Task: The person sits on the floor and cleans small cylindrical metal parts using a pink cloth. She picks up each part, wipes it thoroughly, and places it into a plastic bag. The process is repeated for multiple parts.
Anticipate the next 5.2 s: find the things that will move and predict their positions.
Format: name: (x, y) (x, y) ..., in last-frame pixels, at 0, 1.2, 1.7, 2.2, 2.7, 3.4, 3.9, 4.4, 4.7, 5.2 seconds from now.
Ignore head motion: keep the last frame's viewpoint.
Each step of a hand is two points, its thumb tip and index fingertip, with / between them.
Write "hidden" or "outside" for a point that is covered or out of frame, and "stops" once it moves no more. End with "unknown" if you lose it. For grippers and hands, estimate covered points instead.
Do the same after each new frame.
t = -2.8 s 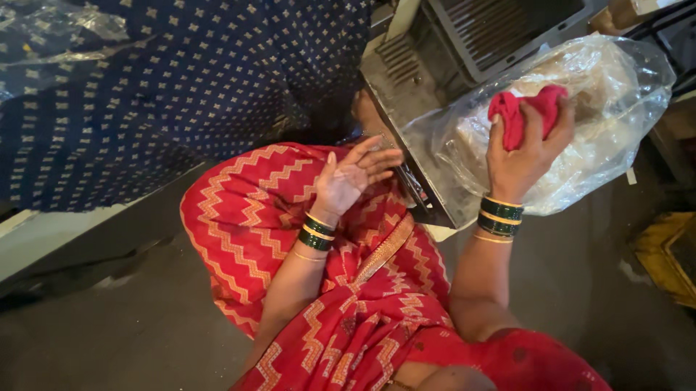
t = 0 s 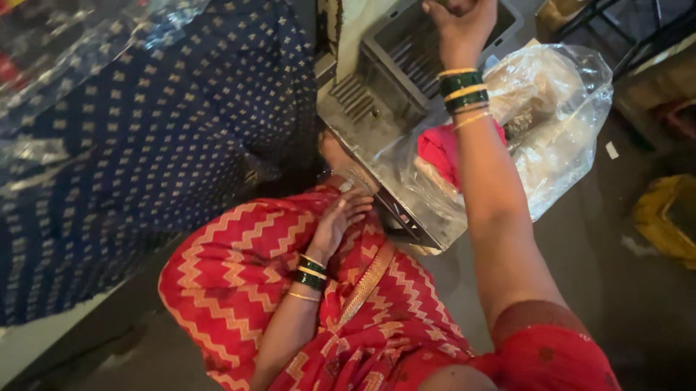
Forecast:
dark cylindrical metal rod: hidden (300, 152) (290, 184) (317, 175) hidden hidden (341, 163) (358, 137) (331, 168) (313, 173)
left hand: (343, 200)/(362, 189) (292, 181)/(270, 171) (294, 195)/(272, 186) (341, 198)/(290, 175) (324, 195)/(326, 183) (319, 206)/(321, 189) (285, 209)/(292, 180) (308, 198)/(305, 168) (290, 209)/(317, 171) (335, 228)/(330, 189)
right hand: outside (329, 119)/(318, 97) (284, 189)/(268, 172) (310, 169)/(307, 160) (308, 182)/(306, 173) (303, 189)/(300, 175) (310, 175)/(316, 161) (371, 128)/(356, 125) (348, 132)/(327, 142) (331, 143)/(292, 168)

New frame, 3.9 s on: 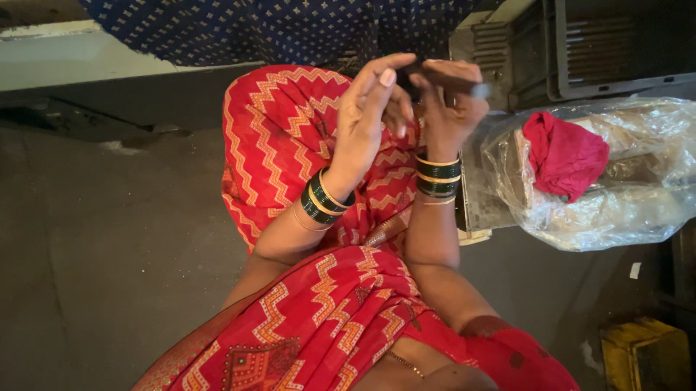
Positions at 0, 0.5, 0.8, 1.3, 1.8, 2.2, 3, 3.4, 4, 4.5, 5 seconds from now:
dark cylindrical metal rod: (451, 84) (480, 73) (441, 80) (426, 71) (417, 78) (416, 78) (453, 71) (491, 85) (445, 96) (486, 78) (541, 61)
left hand: (388, 79)/(409, 60) (411, 86)/(424, 60) (390, 84)/(433, 70) (423, 124)/(441, 88) (406, 94)/(411, 89) (408, 98)/(411, 86) (364, 80)/(401, 80) (388, 83)/(394, 56) (434, 135)/(433, 81) (415, 111)/(422, 74) (414, 128)/(424, 115)
right hand: (416, 76)/(432, 66) (501, 70)/(489, 60) (475, 63)/(451, 57) (450, 64)/(403, 60) (435, 62)/(403, 63) (433, 63)/(401, 65) (465, 72)/(443, 62) (448, 76)/(465, 57) (421, 90)/(425, 61) (457, 82)/(477, 73) (505, 77)/(530, 84)

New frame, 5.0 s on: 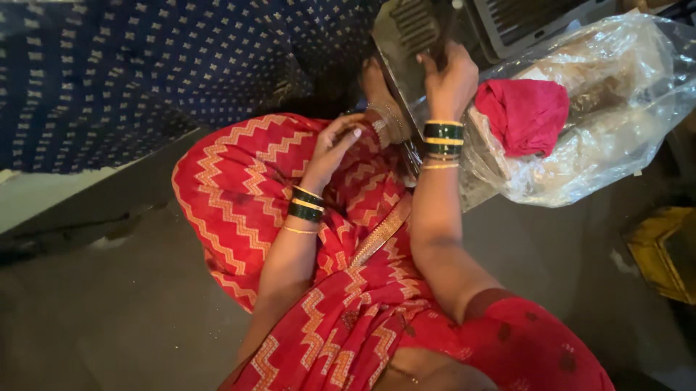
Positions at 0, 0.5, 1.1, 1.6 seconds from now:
dark cylindrical metal rod: (446, 33) (431, 18) (425, 15) (423, 8)
left hand: (357, 133)/(362, 117) (367, 142)/(369, 127) stops
right hand: (420, 58)/(444, 56) (421, 46)/(434, 34) (418, 41)/(438, 17) (431, 40)/(433, 26)

